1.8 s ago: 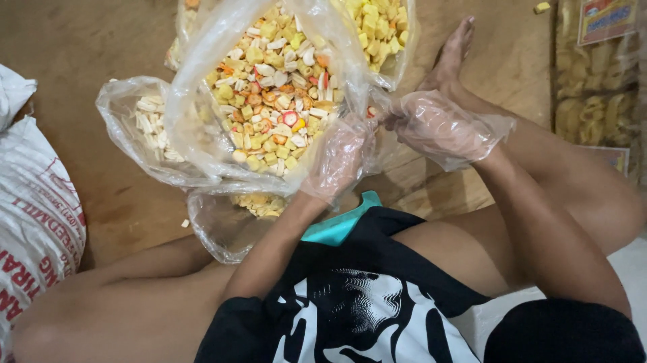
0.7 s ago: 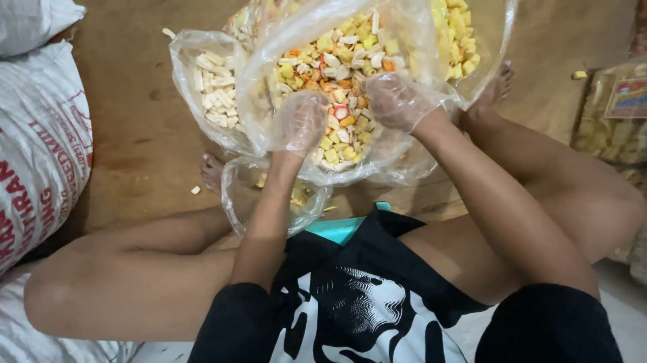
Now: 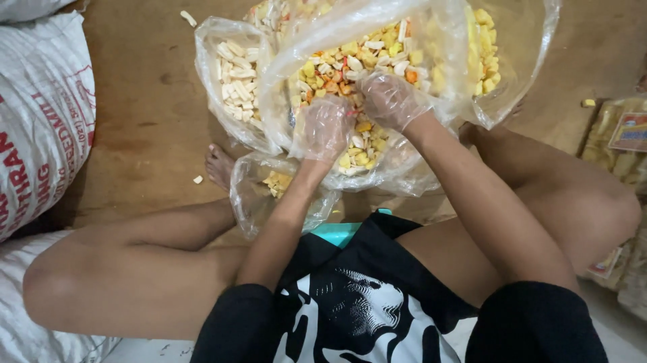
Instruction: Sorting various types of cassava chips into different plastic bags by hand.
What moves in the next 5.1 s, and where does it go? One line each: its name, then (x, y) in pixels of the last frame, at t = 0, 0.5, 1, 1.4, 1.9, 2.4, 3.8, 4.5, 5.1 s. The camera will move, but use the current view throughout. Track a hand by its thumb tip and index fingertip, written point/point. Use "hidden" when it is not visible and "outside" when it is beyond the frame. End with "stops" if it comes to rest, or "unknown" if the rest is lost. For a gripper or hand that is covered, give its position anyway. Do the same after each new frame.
red and orange cassava chips: (352, 114) (336, 94) (329, 86) (336, 88) (337, 89) (373, 110) hidden hidden hidden
left hand: (349, 120)/(342, 119) (337, 99)/(330, 101) (293, 93)/(297, 75) (330, 93)/(325, 90) (339, 101)/(334, 89) (375, 121)/(373, 108) (387, 129)/(387, 126) (326, 102)/(326, 87) (328, 91)/(336, 83)
right hand: (362, 93)/(363, 92) (343, 95)/(350, 77) (339, 93)/(339, 78) (339, 96)/(342, 85) (347, 90)/(351, 81) (391, 117)/(386, 113) (434, 162)/(442, 157) (382, 101)/(387, 100) (381, 89)/(370, 82)

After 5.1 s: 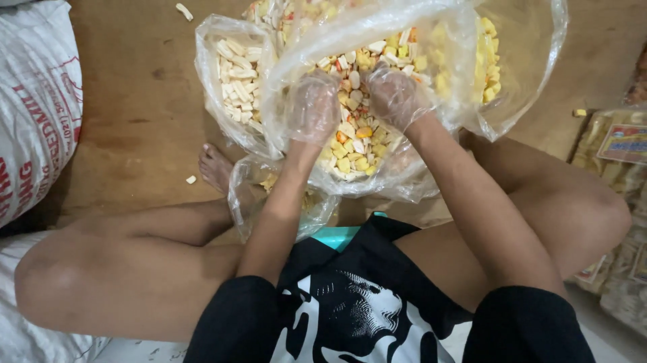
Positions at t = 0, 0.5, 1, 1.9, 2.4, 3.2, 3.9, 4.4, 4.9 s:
orange cassava chips: hidden hidden hidden (386, 113) (438, 157) hidden hidden hidden hidden
left hand: (330, 87)/(338, 79) (349, 94)/(343, 74) (340, 93)/(342, 92) (381, 117)/(386, 111) (427, 160)/(432, 147) (432, 190)/(444, 170) (359, 107)/(362, 105) (331, 121)/(332, 124) (347, 123)/(345, 123)
right hand: (382, 86)/(370, 79) (370, 94)/(365, 81) (356, 96)/(361, 92) (396, 121)/(390, 117) (454, 168)/(447, 172) (472, 183)/(480, 185) (426, 121)/(420, 123) (389, 116)/(397, 121) (386, 105)/(389, 110)

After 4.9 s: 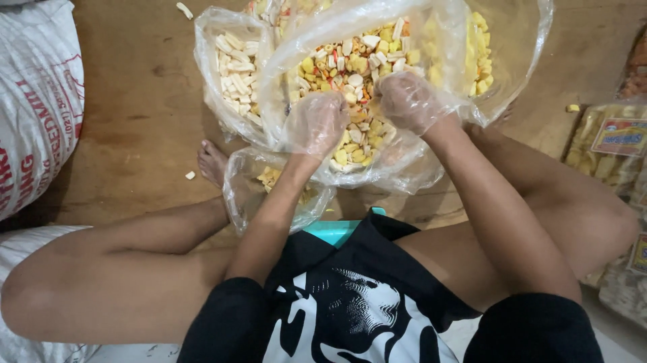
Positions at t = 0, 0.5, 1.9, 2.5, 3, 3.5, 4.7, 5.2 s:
left hand: (341, 115)/(339, 115) (337, 104)/(339, 99) (289, 151)/(288, 146) (316, 124)/(314, 126) (325, 123)/(321, 122) (377, 92)/(375, 85) (379, 93)/(384, 82) (329, 108)/(327, 97)
right hand: (379, 97)/(382, 102) (357, 105)/(357, 104) (301, 145)/(301, 133) (323, 132)/(322, 129) (334, 143)/(337, 144) (371, 101)/(375, 97) (475, 90)/(476, 78) (379, 123)/(397, 134)

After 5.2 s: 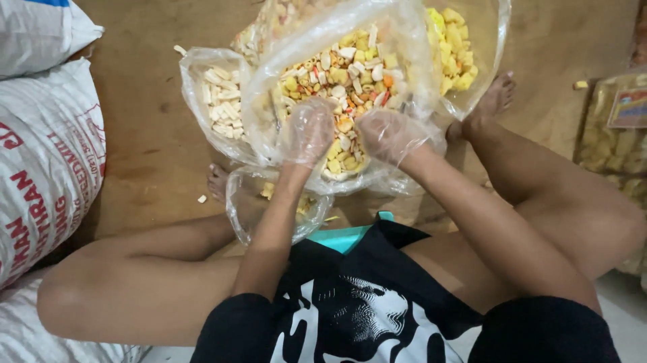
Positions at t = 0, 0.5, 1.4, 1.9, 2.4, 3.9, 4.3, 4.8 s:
left hand: (327, 118)/(324, 108) (330, 117)/(327, 108) (329, 126)/(326, 129) (332, 139)/(330, 140) (332, 130)/(331, 121) (404, 73)/(406, 55) (324, 122)/(324, 122) (321, 137)/(323, 144)
right hand: (375, 126)/(393, 135) (365, 126)/(369, 133) (359, 127)/(365, 119) (357, 123)/(366, 128) (358, 126)/(367, 126) (451, 85)/(453, 64) (354, 134)/(353, 135) (329, 151)/(335, 153)

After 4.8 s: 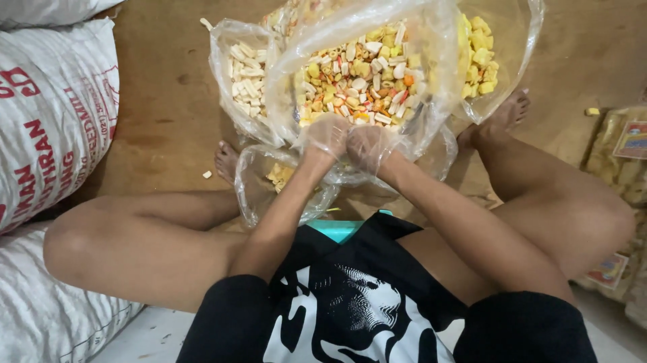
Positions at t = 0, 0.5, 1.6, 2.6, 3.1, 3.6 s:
left hand: (340, 135)/(341, 142) (341, 132)/(341, 138) (430, 80)/(439, 66) (395, 100)/(400, 96) (362, 130)/(360, 117) (360, 135)/(362, 121)
right hand: (347, 149)/(352, 152) (350, 146)/(352, 147) (429, 89)/(437, 85) (430, 102)/(430, 94) (383, 107)/(385, 115) (368, 119)/(376, 119)

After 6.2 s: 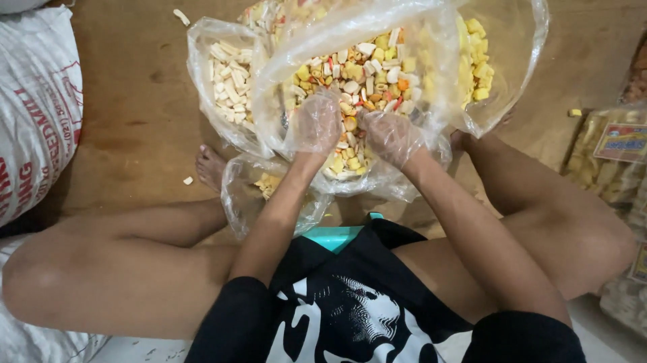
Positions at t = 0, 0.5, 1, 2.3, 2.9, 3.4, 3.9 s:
white cassava chips: hidden hidden (321, 97) (290, 96) hidden hidden hidden
left hand: (319, 107)/(326, 96) (333, 116)/(327, 93) (317, 107)/(319, 90) (286, 107)/(284, 97) (350, 130)/(351, 130) (358, 135)/(360, 123) (322, 113)/(318, 108)
right hand: (367, 125)/(369, 125) (353, 123)/(351, 117) (342, 95)/(351, 104) (291, 93)/(296, 89) (372, 130)/(373, 134) (364, 125)/(369, 134) (332, 103)/(327, 92)

